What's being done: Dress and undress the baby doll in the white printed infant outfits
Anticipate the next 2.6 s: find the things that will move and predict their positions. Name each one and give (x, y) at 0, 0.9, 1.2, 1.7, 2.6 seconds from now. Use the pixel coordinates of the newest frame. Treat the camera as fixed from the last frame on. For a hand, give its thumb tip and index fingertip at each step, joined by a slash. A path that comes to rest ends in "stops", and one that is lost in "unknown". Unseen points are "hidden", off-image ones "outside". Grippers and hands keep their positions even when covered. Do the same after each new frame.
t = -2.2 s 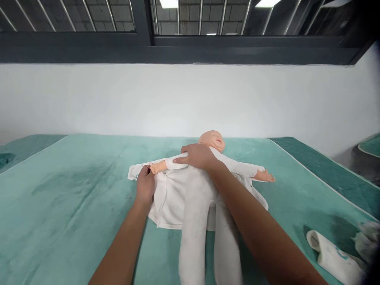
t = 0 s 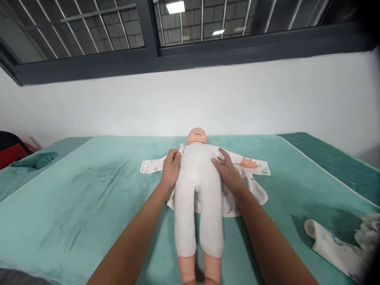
white printed infant shirt: (199, 184) (195, 182) (195, 180) (195, 182) (217, 181)
left hand: (179, 153)/(182, 154) (163, 171)/(161, 160) (152, 164)/(151, 154) (168, 206)/(168, 196) (209, 165)/(206, 155)
right hand: (214, 158)/(220, 149) (215, 158)/(216, 153) (214, 159)/(217, 151) (218, 161)/(218, 157) (260, 169)/(254, 160)

